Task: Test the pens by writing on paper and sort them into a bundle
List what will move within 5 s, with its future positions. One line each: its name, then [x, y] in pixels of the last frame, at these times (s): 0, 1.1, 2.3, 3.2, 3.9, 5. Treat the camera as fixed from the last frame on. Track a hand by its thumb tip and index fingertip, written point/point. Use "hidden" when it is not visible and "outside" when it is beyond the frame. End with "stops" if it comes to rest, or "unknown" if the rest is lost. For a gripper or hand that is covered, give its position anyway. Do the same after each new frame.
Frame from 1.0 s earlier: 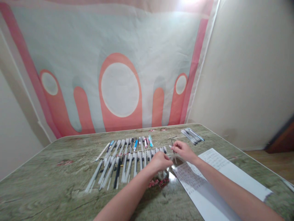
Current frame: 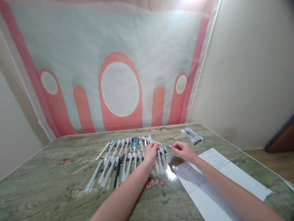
left hand: [160, 144]/[160, 145] [163, 144]/[165, 144] [166, 146]/[166, 146] stops
right hand: [173, 149]/[173, 150] [176, 151]/[177, 151] [172, 148]/[170, 145] [172, 148]/[169, 145] [172, 147]/[170, 146] [173, 146]/[171, 150]

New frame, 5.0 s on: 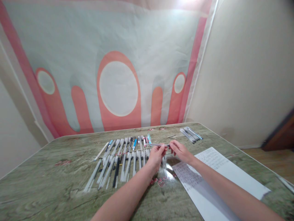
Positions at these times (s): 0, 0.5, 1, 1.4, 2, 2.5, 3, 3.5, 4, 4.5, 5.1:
translucent pen with black end: [158, 145] [159, 145] [159, 146] [159, 145] [160, 145] [174, 151] [186, 141] [222, 161] stops
sheet of paper with handwriting: [215, 183] [215, 183] [215, 183] [215, 183] [215, 183] [215, 183] [213, 181] [213, 178] stops
left hand: [165, 146]/[166, 146] [166, 146]/[166, 146] [167, 146]/[167, 147] [166, 146]/[167, 146] [167, 146]/[167, 146] [179, 156]/[182, 161] [202, 203]/[191, 176] [198, 196]/[189, 171] stops
right hand: [171, 145]/[170, 149] [171, 146]/[171, 151] [171, 145]/[171, 152] [171, 145]/[171, 151] [171, 145]/[171, 153] [172, 152]/[167, 148] [180, 141]/[179, 141] [210, 163]/[212, 166] [211, 165]/[213, 168] stops

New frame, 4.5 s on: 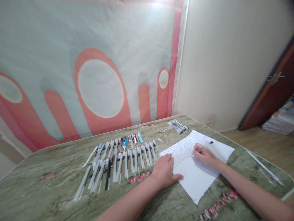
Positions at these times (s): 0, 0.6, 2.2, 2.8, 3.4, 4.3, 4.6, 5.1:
translucent pen with black end: [203, 148] [203, 148] [203, 147] [182, 143] [165, 140] [167, 139] stops

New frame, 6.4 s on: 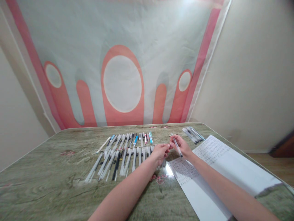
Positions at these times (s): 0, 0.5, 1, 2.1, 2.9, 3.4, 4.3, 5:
translucent pen with black end: [177, 146] [181, 143] [181, 140] [181, 141] [177, 147] [176, 148] [180, 148] [163, 141]
clear pen cap: [171, 145] [171, 145] [170, 143] [171, 143] hidden hidden [168, 142] [156, 135]
left hand: [171, 145]/[172, 147] [170, 143]/[170, 146] [169, 143]/[169, 145] [170, 144]/[170, 146] [163, 139]/[163, 141] [167, 142]/[167, 141] [166, 139]/[168, 139] [161, 136]/[157, 131]
right hand: [172, 144]/[171, 139] [175, 141]/[171, 137] [177, 139]/[177, 140] [176, 140]/[177, 142] [172, 145]/[171, 141] [170, 146]/[169, 142] [174, 145]/[171, 144] [169, 149]/[167, 145]

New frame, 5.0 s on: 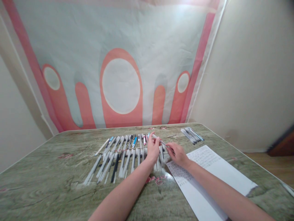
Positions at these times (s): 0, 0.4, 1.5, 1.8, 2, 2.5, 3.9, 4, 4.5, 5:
translucent pen with black end: [162, 142] [163, 142] [184, 137] stops
translucent pen barrel: hidden hidden hidden hidden hidden [161, 157] [162, 143] [161, 140] [156, 139] [156, 139]
left hand: [160, 137]/[155, 132] [165, 140]/[157, 132] [157, 138]/[152, 135] [157, 140]/[154, 136] [158, 140]/[154, 136] [157, 144]/[157, 141] [162, 147]/[160, 150] [161, 142]/[160, 147] [157, 137]/[158, 141] [158, 139]/[158, 138]
right hand: [168, 150]/[165, 146] [169, 151]/[165, 147] [188, 138]/[189, 140] [189, 140]/[191, 140] [189, 140]/[191, 140] [172, 148]/[171, 148] [166, 157]/[168, 153] [166, 157]/[168, 152] [168, 157]/[170, 153] [172, 158]/[171, 154]

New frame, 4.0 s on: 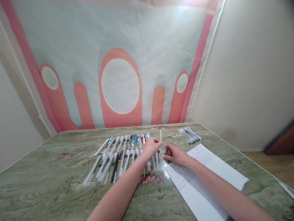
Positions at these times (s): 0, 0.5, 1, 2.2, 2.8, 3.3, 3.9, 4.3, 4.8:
translucent pen barrel: [161, 140] [156, 139] [156, 139] [154, 138] [156, 137] [157, 138] [157, 139] [158, 139] [159, 139]
thin black ink refill: hidden hidden [167, 151] [164, 141] hidden hidden hidden hidden hidden
left hand: [161, 142]/[160, 147] [157, 137]/[158, 141] [158, 139]/[157, 138] [158, 139]/[158, 139] [156, 137]/[156, 137] [157, 137]/[156, 137] [157, 138]/[157, 138] [159, 139]/[159, 138] [160, 139]/[159, 139]
right hand: [165, 157]/[167, 152] [168, 156]/[169, 153] [171, 157]/[170, 154] [170, 141]/[170, 140] [168, 149]/[172, 147] [169, 150]/[173, 151] [171, 142]/[169, 141] stops

